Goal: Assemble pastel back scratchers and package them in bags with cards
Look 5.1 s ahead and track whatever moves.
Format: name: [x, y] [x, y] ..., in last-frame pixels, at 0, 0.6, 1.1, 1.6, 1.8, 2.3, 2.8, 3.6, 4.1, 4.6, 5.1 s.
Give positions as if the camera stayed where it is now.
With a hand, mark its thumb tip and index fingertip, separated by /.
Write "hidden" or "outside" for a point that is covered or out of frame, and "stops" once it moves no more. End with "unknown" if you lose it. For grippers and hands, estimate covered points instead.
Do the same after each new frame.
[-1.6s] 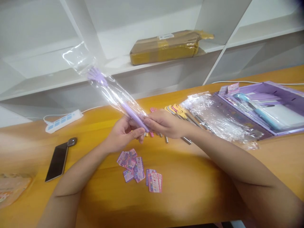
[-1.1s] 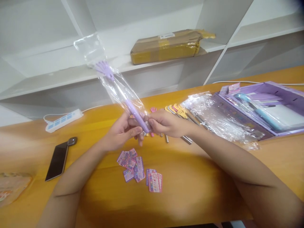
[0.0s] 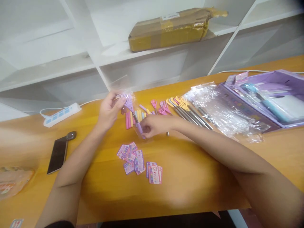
purple back scratcher: [134, 115] [135, 122] [134, 120] [135, 123] [134, 122] [137, 127] [138, 131] stops
clear plastic bag: [129, 104] [132, 113] [130, 108] [131, 112] [131, 111] [135, 117] [134, 106] [139, 122] stops
pink printed card: [155, 174] [155, 174] hidden hidden hidden [150, 93] [133, 118] [149, 94] [158, 86] [153, 81] [146, 87]
left hand: [126, 99]/[124, 98] [128, 100]/[119, 86] [126, 101]/[125, 94] [126, 105]/[124, 92] [126, 109]/[126, 93] [128, 114]/[130, 97] [129, 116]/[129, 95] [135, 125]/[133, 99] [131, 123]/[137, 95] [134, 124]/[133, 91] [135, 125]/[130, 88]
right hand: [145, 136]/[147, 135] [157, 170]/[156, 160] [152, 167]/[144, 166] [155, 157]/[149, 160] [156, 142]/[142, 143] [152, 93]/[154, 92] [147, 124]/[147, 128] [157, 100]/[163, 98] [164, 93]/[171, 92] [160, 95]/[155, 97] [156, 101]/[161, 89]

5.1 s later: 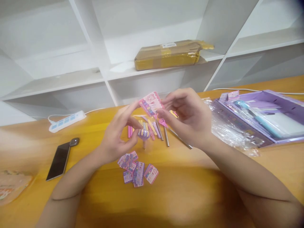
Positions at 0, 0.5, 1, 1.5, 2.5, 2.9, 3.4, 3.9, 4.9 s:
clear plastic bag: [144, 132] [145, 133] [147, 134] [148, 134] [149, 136] [148, 137] [147, 137] [148, 137] [147, 140]
pink printed card: [152, 104] [147, 112] [148, 116] [149, 117] [148, 126] [145, 121] [141, 118] [144, 118] [142, 124]
left hand: [140, 133]/[138, 103] [139, 135]/[137, 104] [139, 136]/[138, 106] [143, 138]/[139, 105] [144, 137]/[141, 107] [143, 136]/[137, 103] [144, 134]/[139, 103] [142, 131]/[146, 120] [141, 132]/[138, 127]
right hand: [158, 114]/[162, 105] [157, 117]/[153, 113] [160, 117]/[153, 114] [160, 121]/[149, 114] [153, 129]/[149, 125] [152, 127]/[145, 111] [151, 122]/[147, 124] [150, 129]/[154, 132] [144, 129]/[151, 135]

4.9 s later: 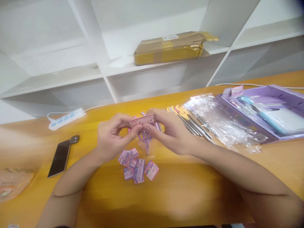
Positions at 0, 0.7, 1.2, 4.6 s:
clear plastic bag: [147, 138] [148, 138] [148, 138] [268, 107]
pink printed card: [142, 122] [141, 122] [142, 122] [253, 88]
left hand: [141, 130]/[137, 124] [140, 127]/[137, 124] [140, 126]/[136, 123] [138, 118]/[139, 112]
right hand: [144, 126]/[151, 132] [146, 123]/[156, 132] [149, 119]/[158, 130] unknown

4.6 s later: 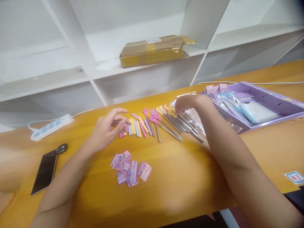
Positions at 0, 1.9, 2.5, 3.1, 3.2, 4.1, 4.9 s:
yellow telescopic back scratcher: hidden hidden [186, 85] [169, 87] [169, 87] [162, 88] [157, 94]
yellow handle grip: hidden [119, 113] [121, 121] [124, 121] [124, 121] [115, 109] [118, 116]
left hand: [126, 121]/[127, 115] [121, 119]/[127, 107] [125, 124]/[128, 123] [123, 126]/[129, 125] [123, 125]/[129, 124] [111, 115]/[117, 111] [118, 119]/[119, 115]

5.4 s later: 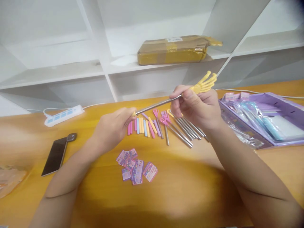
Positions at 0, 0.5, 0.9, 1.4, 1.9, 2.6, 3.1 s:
yellow telescopic back scratcher: [175, 99] [169, 103] [168, 104] [166, 106] [163, 107] [160, 110] [149, 114]
yellow handle grip: [133, 115] [135, 116] [137, 117] [139, 117] [139, 117] [136, 121] [126, 119]
left hand: [133, 116]/[134, 115] [133, 118]/[135, 117] [136, 120]/[137, 118] [137, 120]/[139, 117] [139, 121]/[139, 120] [135, 123]/[133, 124] [128, 122]/[120, 128]
right hand: [185, 91]/[170, 98] [176, 99]/[162, 105] [171, 100]/[159, 107] [169, 101]/[158, 109] [164, 105]/[154, 111] [163, 115]/[150, 99] [164, 107]/[151, 102]

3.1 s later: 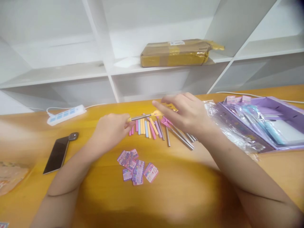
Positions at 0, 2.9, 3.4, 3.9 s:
yellow telescopic back scratcher: [151, 115] [175, 70] [175, 71] [152, 97]
yellow handle grip: [129, 120] [61, 90] [61, 92] hidden
left hand: [130, 122]/[122, 128] [58, 91]/[53, 98] [58, 94]/[55, 101] unknown

